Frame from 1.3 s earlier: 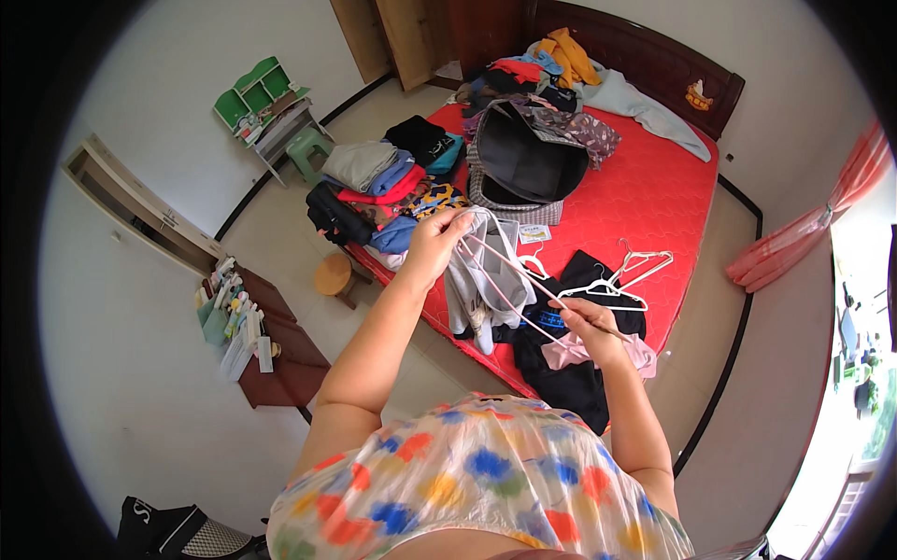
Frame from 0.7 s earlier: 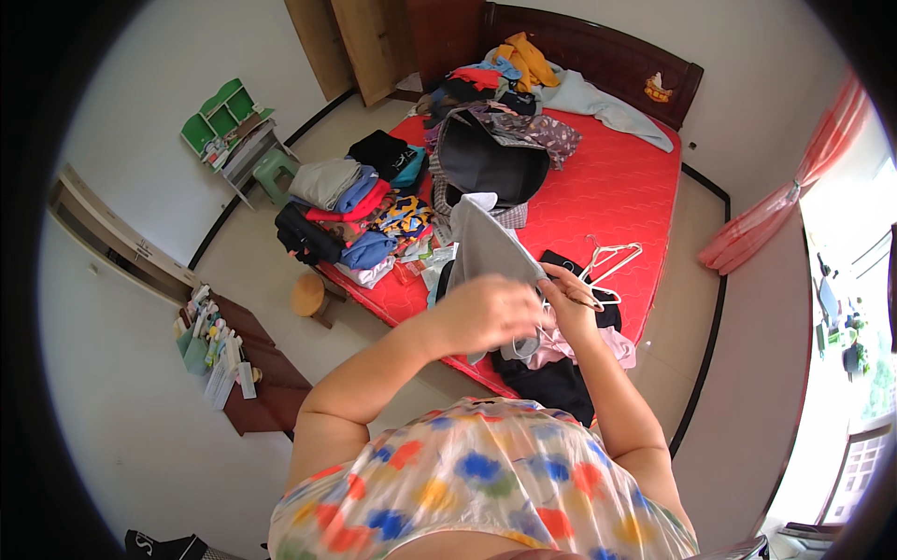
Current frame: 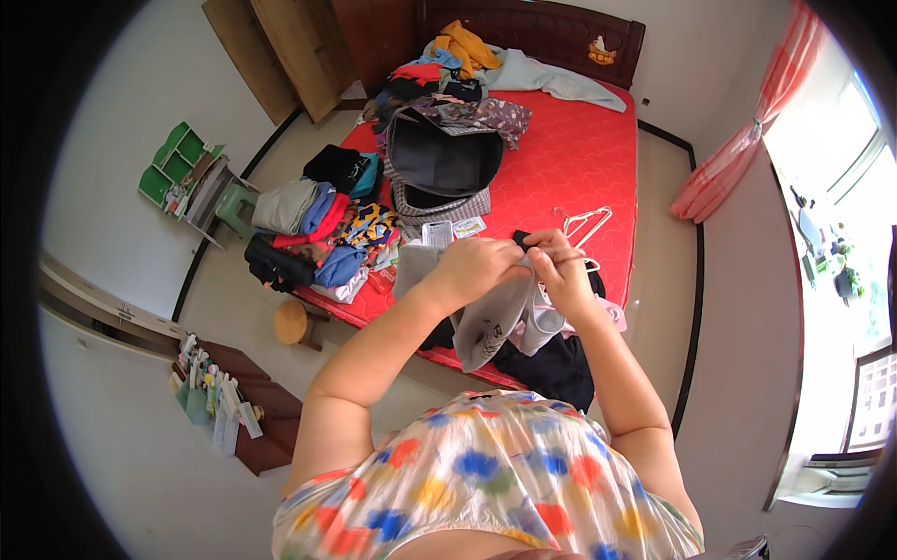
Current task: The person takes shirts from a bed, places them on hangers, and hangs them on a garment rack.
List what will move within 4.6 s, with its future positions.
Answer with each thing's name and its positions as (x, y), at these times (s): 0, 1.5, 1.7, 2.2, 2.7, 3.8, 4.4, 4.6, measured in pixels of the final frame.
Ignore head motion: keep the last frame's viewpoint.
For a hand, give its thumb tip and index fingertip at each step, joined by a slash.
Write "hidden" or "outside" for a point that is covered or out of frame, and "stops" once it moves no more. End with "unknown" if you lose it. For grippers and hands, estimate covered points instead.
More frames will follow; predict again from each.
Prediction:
grey printed T-shirt: (488, 315) (476, 301) (485, 301) (477, 303) (472, 311) (462, 294) (434, 304) (423, 310)
pink plastic hanger: (540, 273) (463, 241) (476, 245) (468, 249) (470, 253) (460, 214) (451, 216) (441, 221)
left hand: (524, 274)/(515, 262) (413, 247)/(388, 261) (439, 254)/(412, 260) (430, 254)/(403, 270) (442, 261)/(424, 262) (377, 238)/(374, 241) (350, 251)/(346, 249) (336, 252)/(336, 255)
right hand: (528, 256)/(529, 248) (576, 270)/(557, 231) (564, 270)/(544, 228) (554, 266)/(542, 249) (541, 258)/(541, 249) (578, 238)/(579, 223) (541, 234)/(544, 228) (527, 248)/(528, 239)

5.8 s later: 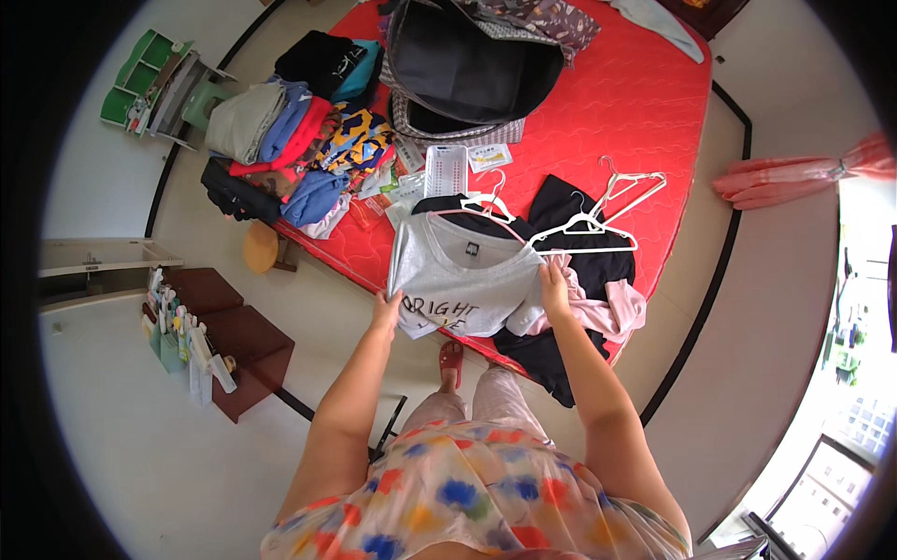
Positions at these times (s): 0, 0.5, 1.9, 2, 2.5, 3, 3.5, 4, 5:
pink plastic hanger: (484, 213) (489, 201) stops
thin rose-gold metal hanger: (622, 192) (622, 192) (638, 202) (654, 200) (630, 237) (556, 344) (555, 408) (551, 383) (566, 441)
left hand: (403, 291)/(396, 290) (405, 281)/(392, 260) (496, 266)/(499, 257) (497, 268)/(499, 260) (560, 268)/(560, 249) (518, 341)/(528, 339) (522, 368)/(529, 363) (480, 364)/(485, 359) (531, 337)/(546, 330)
right hand: (540, 265)/(540, 263) (524, 240)/(525, 241) (615, 224)/(621, 222) (623, 224)/(631, 223) (573, 288)/(585, 283) (548, 353)/(587, 341) (557, 394)/(552, 399) (551, 363)/(545, 347) (561, 434)/(563, 400)

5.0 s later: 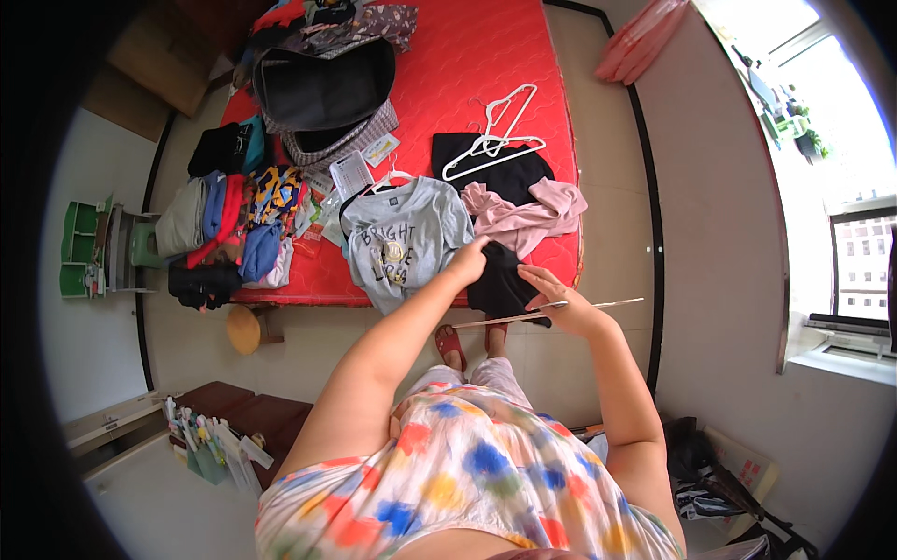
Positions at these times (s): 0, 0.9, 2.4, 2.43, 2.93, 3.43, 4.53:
plain black top: (502, 283) (341, 219) (335, 219) (336, 225) (278, 262) (272, 253) (392, 259)
thin rose-gold metal hanger: (549, 311) (449, 247) (496, 176) (494, 174) (438, 198) (412, 221) (447, 198)
left hand: (478, 254)/(490, 243) (242, 180)/(282, 153) (217, 142)/(253, 112) (218, 143)/(254, 112) (165, 240)/(188, 199) (173, 242)/(202, 199) (373, 226)/(359, 211)
right hand: (543, 311)/(520, 273) (422, 226)/(417, 215) (437, 210)/(406, 167) (428, 212)/(398, 167) (388, 235)/(361, 238) (396, 240)/(381, 211) (383, 209)/(383, 197)

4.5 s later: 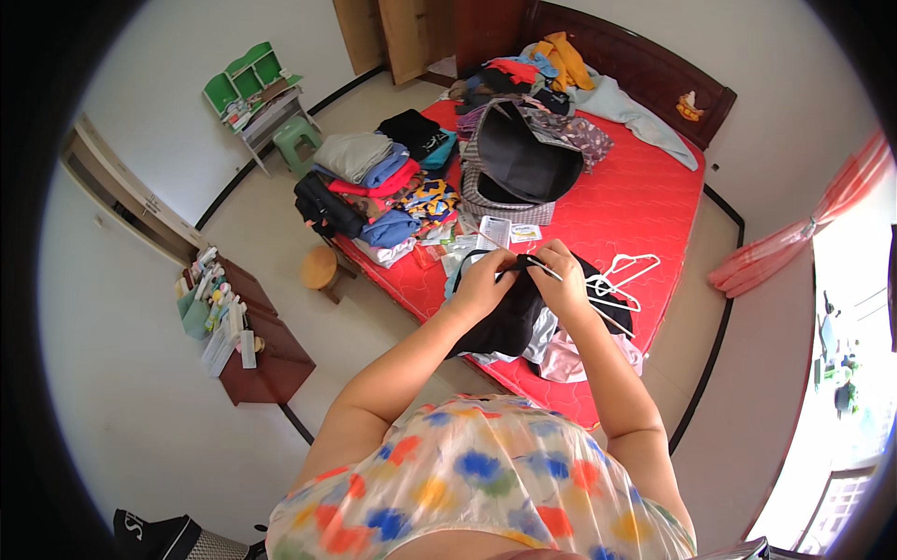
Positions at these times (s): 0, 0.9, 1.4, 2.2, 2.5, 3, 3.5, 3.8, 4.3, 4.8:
plain black top: (502, 308) (518, 297) (508, 290) (508, 266) (518, 306) (517, 278) (507, 278) (507, 282) (534, 289) (554, 295)
thin rose-gold metal hanger: (575, 291) (622, 292) (568, 316) (563, 313) (574, 303) (595, 239) (587, 248) (561, 239) stops
left hand: (516, 276)/(514, 261) (500, 223)/(510, 223) (501, 218)/(511, 220) (547, 315)/(560, 305) (523, 265)/(526, 257) (507, 211)/(505, 203) (498, 223)/(495, 215) (485, 220)/(480, 212) (479, 216)/(474, 208) (477, 216)/(480, 204)
right hand: (533, 270)/(538, 263) (638, 284)/(640, 281) (590, 314)/(588, 309) (575, 270)/(576, 266) (587, 268)/(589, 262) (565, 296)/(563, 287) (525, 280)/(518, 262) (558, 274)/(566, 283) (629, 301)/(623, 287) (661, 320)/(655, 286)

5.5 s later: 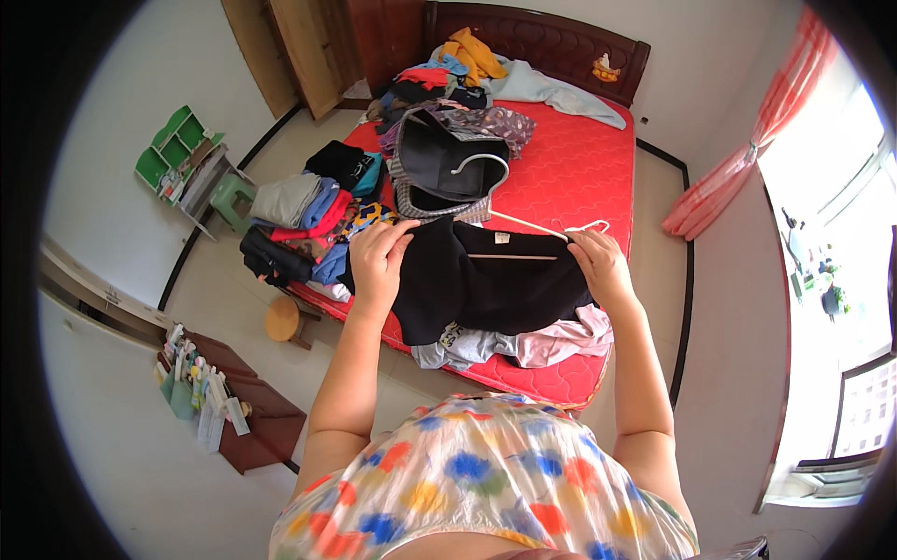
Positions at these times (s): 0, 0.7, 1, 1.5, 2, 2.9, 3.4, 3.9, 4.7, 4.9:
grey printed T-shirt: (474, 347) (474, 347) (474, 347) (474, 347) (474, 347) (474, 347) (474, 347) (453, 258) (431, 520) outside
pink plastic hanger: hidden hidden hidden hidden hidden (473, 256) (473, 256) (459, 270) (378, 408) (375, 467)
plain black top: (484, 287) (479, 301) (467, 296) (463, 308) (443, 332) (447, 322) (452, 309) (438, 313) (421, 450) (440, 509)
thin rose-gold metal hanger: (498, 234) (502, 250) (534, 244) (499, 251) (448, 299) (441, 305) (434, 308) (426, 317) (397, 456) (413, 509)
black T-shirt with blue pattern: hidden hidden hidden hidden hidden (433, 259) (433, 259) (424, 266) (356, 431) (363, 495)
white hanger with metal hook: hidden hidden hidden hidden hidden (468, 258) (468, 258) (458, 270) (375, 410) (384, 473)
left hand: (412, 237)/(414, 225) (412, 250)/(406, 233) (351, 239)/(351, 237) (383, 243)/(373, 222) (368, 277)/(362, 285) (423, 286)/(428, 290) (424, 298)/(427, 301) (418, 311)/(422, 312) (378, 458)/(386, 453) (396, 511)/(402, 506)
right hand: (572, 249)/(571, 237) (563, 262)/(572, 258) (587, 261)/(598, 263) (560, 276)/(570, 274) (520, 328)/(532, 324) (490, 319)/(495, 324) (490, 289)/(494, 277) (476, 283)/(481, 283) (412, 391)/(411, 380) (405, 442)/(406, 429)

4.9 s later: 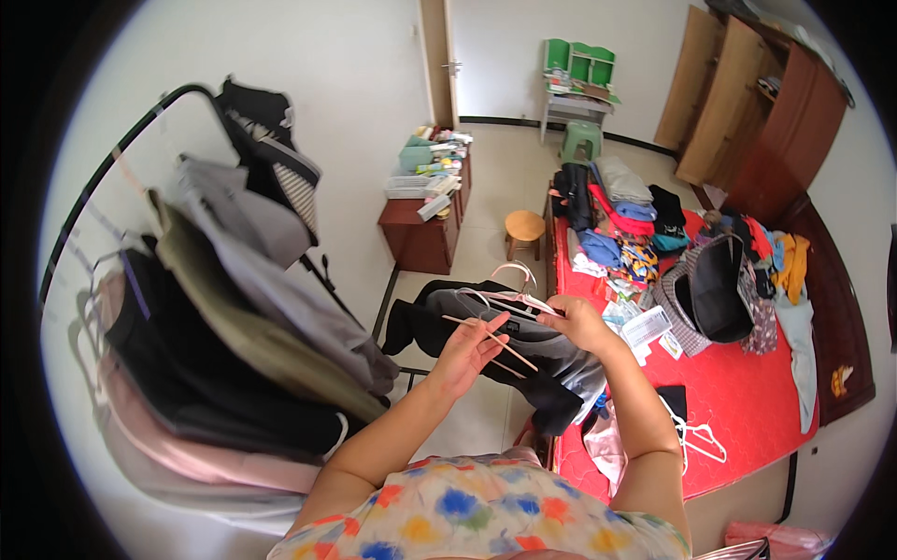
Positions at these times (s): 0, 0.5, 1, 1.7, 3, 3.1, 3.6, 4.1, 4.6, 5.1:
grey printed T-shirt: (540, 343) (515, 371) (509, 410) (469, 509) (378, 467) (378, 467) (353, 476) (329, 460) (320, 452) (233, 420)
pink plastic hanger: (519, 297) (425, 348) (436, 487) outside outside outside outside outside outside hidden
plain black top: (491, 364) (441, 438) (432, 514) outside outside outside outside outside outside hidden
thin rose-gold metal hanger: (485, 339) (404, 381) (416, 480) outside outside outside outside outside outside hidden
black T-shirt with blue pattern: (484, 294) (505, 359) (487, 421) outside (234, 466) (221, 451) (209, 428) outside stops
white hanger with metal hook: (519, 304) (434, 329) (411, 404) outside hidden (62, 363) (79, 354) hidden hidden hidden
left hand: (480, 324)/(486, 329) (399, 364)/(407, 366) (404, 469)/(416, 475) outside outside outside outside outside outside unknown
right hand: (542, 320)/(552, 318) (459, 336)/(473, 339) (449, 374)/(465, 364) (286, 554)/(292, 532) (72, 317)/(75, 295) (77, 303)/(82, 283) (99, 297)/(102, 283) (250, 559)/(224, 548) (294, 557)/(313, 545) (128, 496)/(126, 492)

